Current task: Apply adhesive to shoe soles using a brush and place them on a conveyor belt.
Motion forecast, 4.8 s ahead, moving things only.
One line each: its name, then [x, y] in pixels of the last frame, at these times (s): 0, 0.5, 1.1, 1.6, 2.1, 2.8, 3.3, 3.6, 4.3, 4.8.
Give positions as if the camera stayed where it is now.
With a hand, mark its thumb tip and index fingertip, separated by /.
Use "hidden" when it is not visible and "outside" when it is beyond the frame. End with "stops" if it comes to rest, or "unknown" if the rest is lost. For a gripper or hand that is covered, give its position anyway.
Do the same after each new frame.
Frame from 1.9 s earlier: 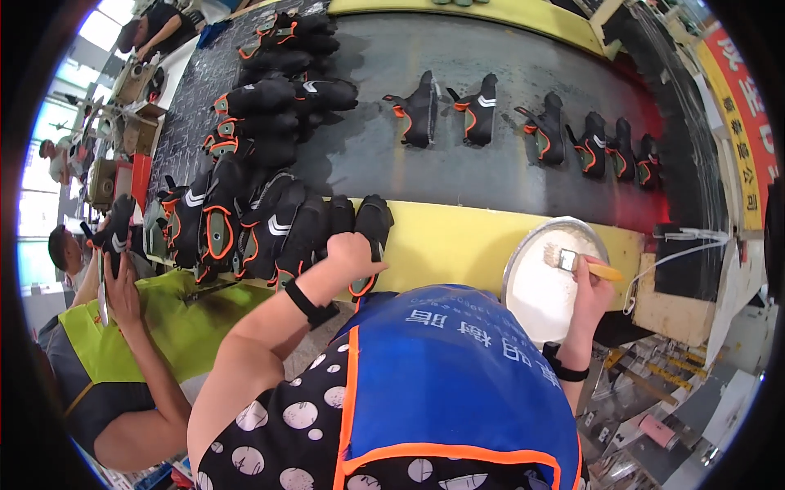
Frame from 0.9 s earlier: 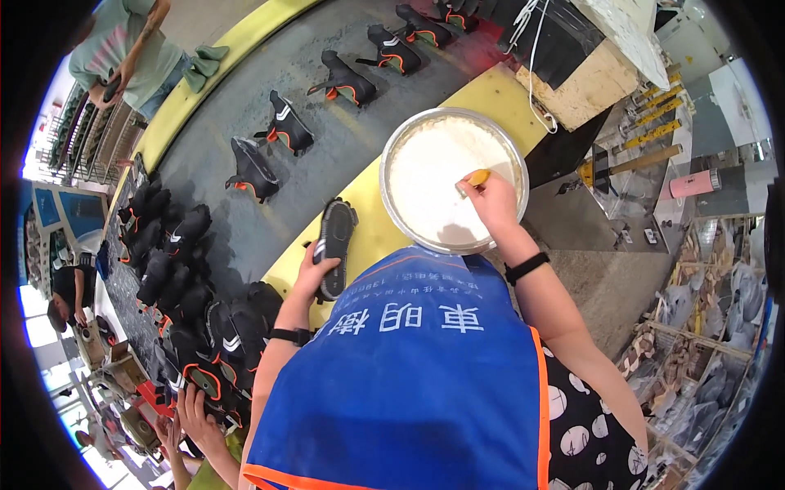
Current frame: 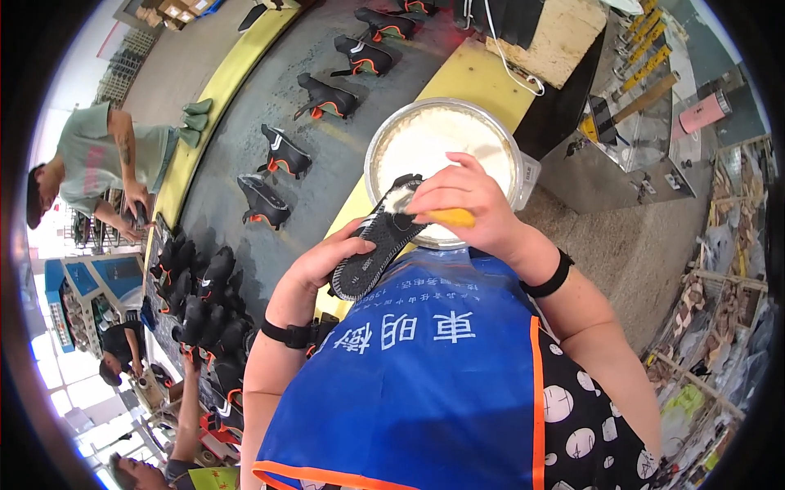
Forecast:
yellow-handled glue brush: [439, 214] [445, 175] [441, 204] [439, 176] [440, 166] [433, 173] [433, 148] [445, 140] [464, 137] [424, 133]
black shoe with orange trim: [378, 239] [380, 240] [377, 231] [382, 250] [390, 258] [397, 245] [373, 221] [335, 230] [253, 227] [254, 223]
left hand: [369, 243]/[381, 228] [359, 251]/[375, 229] [368, 247]/[365, 214] [360, 250]/[378, 239] [361, 253]/[384, 260] [371, 241]/[397, 228] [349, 236]/[373, 221] [315, 247]/[343, 239] [272, 229]/[245, 233] [177, 292]/[174, 293]
right hand: [426, 212]/[425, 205] [435, 178]/[440, 176] [423, 201]/[435, 207] [425, 177]/[437, 174] [423, 185]/[422, 176] [427, 190]/[423, 180] [424, 152]/[431, 151] [434, 136]/[439, 142] [462, 122]/[469, 131] [421, 118]/[429, 125]

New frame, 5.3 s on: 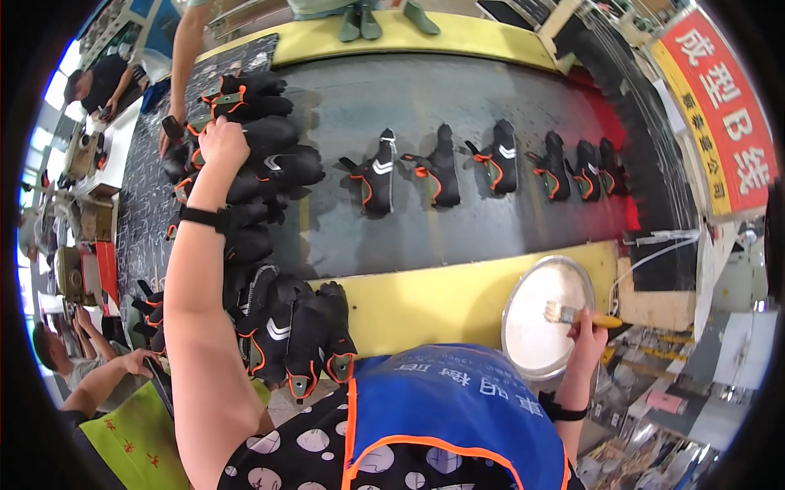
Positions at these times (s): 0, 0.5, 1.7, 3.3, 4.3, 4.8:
yellow-handled glue brush: [579, 316] [577, 338] [576, 308] [566, 319] [566, 310] [573, 317]
black shoe with orange trim: [378, 175] [378, 175] [397, 173] [399, 177] [403, 152] [404, 157]
black shoe with orange trim: [258, 136] [442, 313] [440, 320] stops
left hand: [239, 142]/[236, 137] [427, 303]/[416, 302] [409, 153]/[392, 142] [385, 263]/[401, 238] [420, 153]/[407, 135] [424, 176]/[423, 154]
right hand: [586, 309]/[584, 314] [584, 332]/[581, 335] [584, 299]/[580, 310] [574, 311]/[571, 319] [571, 301]/[569, 309] [577, 309]/[575, 317]

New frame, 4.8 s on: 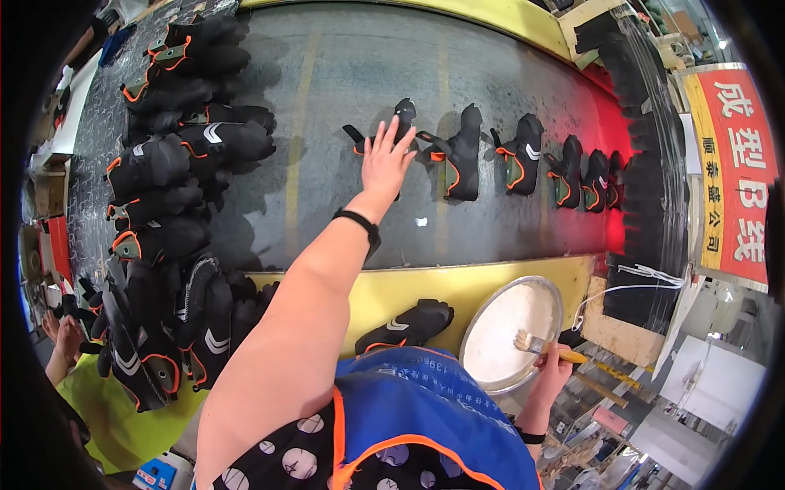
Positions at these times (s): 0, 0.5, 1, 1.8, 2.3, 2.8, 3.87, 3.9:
yellow-handled glue brush: [548, 349] [539, 334] [545, 345] [607, 389] [642, 386] [629, 378] [608, 418] [606, 418]
black shoe with orange trim: [397, 132] [397, 132] [398, 160] [616, 361] [602, 459] [584, 453] [582, 439] [581, 438]
left hand: [409, 158]/[413, 131] [335, 237]/[344, 210] [404, 169]/[359, 157] [467, 262]/[555, 263] [521, 366]/[583, 386] [539, 396]/[584, 426] [500, 383]/[593, 417] [501, 384]/[594, 417]
right hand: [555, 342]/[551, 349] [546, 328]/[542, 334] [553, 341]/[547, 344] [588, 363]/[607, 377] [604, 386]/[634, 389] [584, 390]/[614, 384] [583, 413]/[588, 428] [580, 413]/[585, 427]

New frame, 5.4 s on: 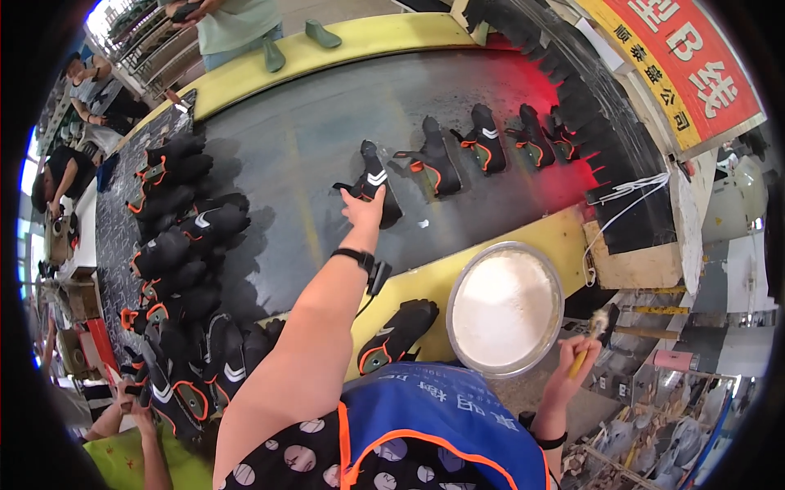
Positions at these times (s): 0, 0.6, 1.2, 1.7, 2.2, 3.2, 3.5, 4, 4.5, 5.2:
yellow-handled glue brush: [586, 343] [551, 324] [585, 342] [580, 312] [574, 301] [570, 313] [568, 317] [566, 329] [528, 319] [564, 328]
black shoe with orange trim: [374, 186] [404, 225] stops
black shoe with orange trim: [399, 334] [399, 334] [399, 334] [399, 334] [399, 334] [399, 334] [405, 331] [387, 334] [372, 320] [461, 352]
left hand: [385, 192]/[343, 194] [366, 278]/[384, 270] [355, 318]/[351, 326] [347, 323]/[347, 331] [358, 331]/[357, 334] [374, 339]/[364, 340] [390, 358]/[373, 333] [378, 355]/[365, 328] [365, 346]/[351, 301] [452, 363]/[447, 332]
right hand: [565, 347]/[577, 351] [522, 318]/[537, 330] [590, 336]/[578, 335] [605, 320]/[584, 299] [593, 305]/[580, 289] [578, 312]/[571, 302] [576, 316]/[570, 307] [574, 325]/[568, 318] [525, 319]/[530, 317] [559, 327]/[562, 324]

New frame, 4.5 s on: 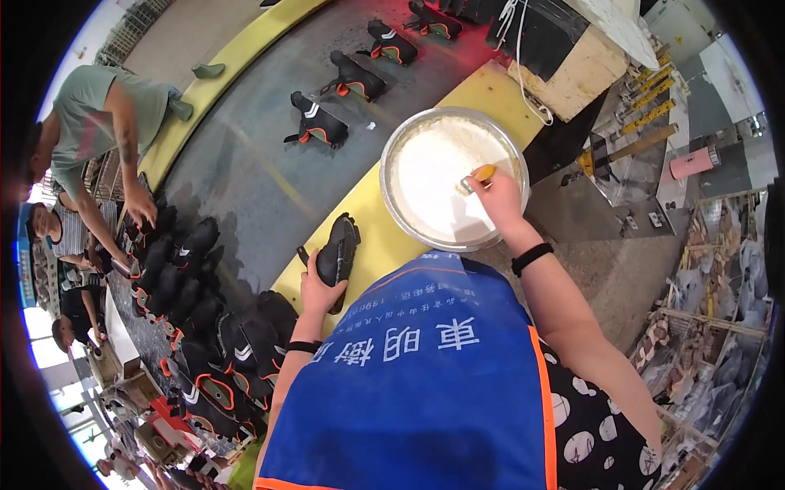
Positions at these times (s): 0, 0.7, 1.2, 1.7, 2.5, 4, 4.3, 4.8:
yellow-handled glue brush: [476, 179] [494, 157] [450, 182] [464, 160] [462, 150] [425, 173] [478, 161] [534, 179]
black shoe with orange trim: [337, 257] [383, 228] [393, 230] [388, 224] [387, 221] [356, 233] [296, 196] [309, 143]
left hand: [345, 285]/[313, 251] [369, 241]/[371, 222] [381, 243]/[382, 221] [372, 246]/[374, 209] [377, 246]/[365, 201] [339, 244]/[343, 218] [298, 199]/[295, 196] [318, 140]/[286, 148]
right hand: [471, 180]/[479, 177] [486, 159]/[489, 154] [443, 190]/[444, 181] [452, 157]/[463, 161] [452, 146]/[465, 150] [416, 172]/[429, 173] [469, 156]/[476, 159] [530, 169]/[534, 175]

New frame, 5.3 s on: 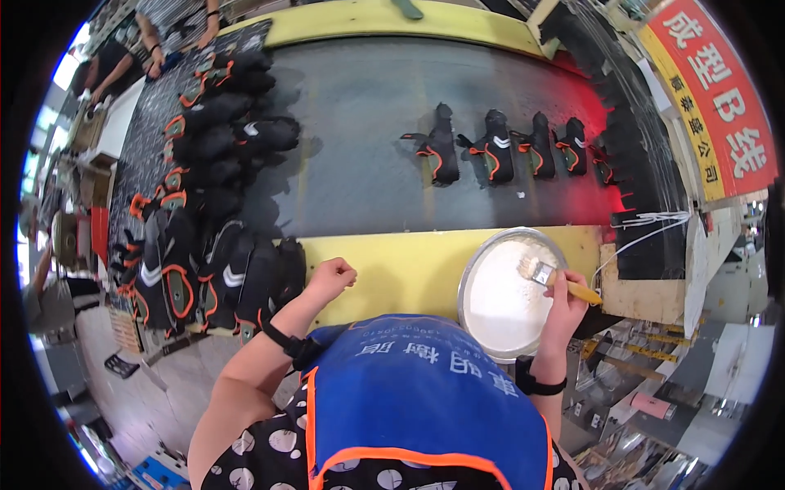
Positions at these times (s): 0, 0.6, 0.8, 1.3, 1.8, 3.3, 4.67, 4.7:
yellow-handled glue brush: [556, 279] [544, 256] [551, 266] [552, 274] [550, 321] [562, 327] [555, 328] [554, 328]
black shoe with orange trim: [152, 267] [152, 267] [153, 263] [151, 256] [371, 275] [457, 311] [443, 312] [443, 315]
left hand: [357, 269]/[352, 277] [245, 297]/[232, 290] [172, 288]/[139, 284] [164, 280]/[127, 251] [358, 308]/[361, 254] [469, 329]/[473, 301] [448, 302]/[448, 311] [448, 302]/[449, 312]
right hand: [562, 275]/[560, 274] [551, 250]/[546, 248] [557, 259]/[554, 259] [558, 273]/[555, 265] [552, 317]/[550, 315] [555, 327]/[561, 326] [548, 325]/[553, 327] [546, 326]/[551, 327]

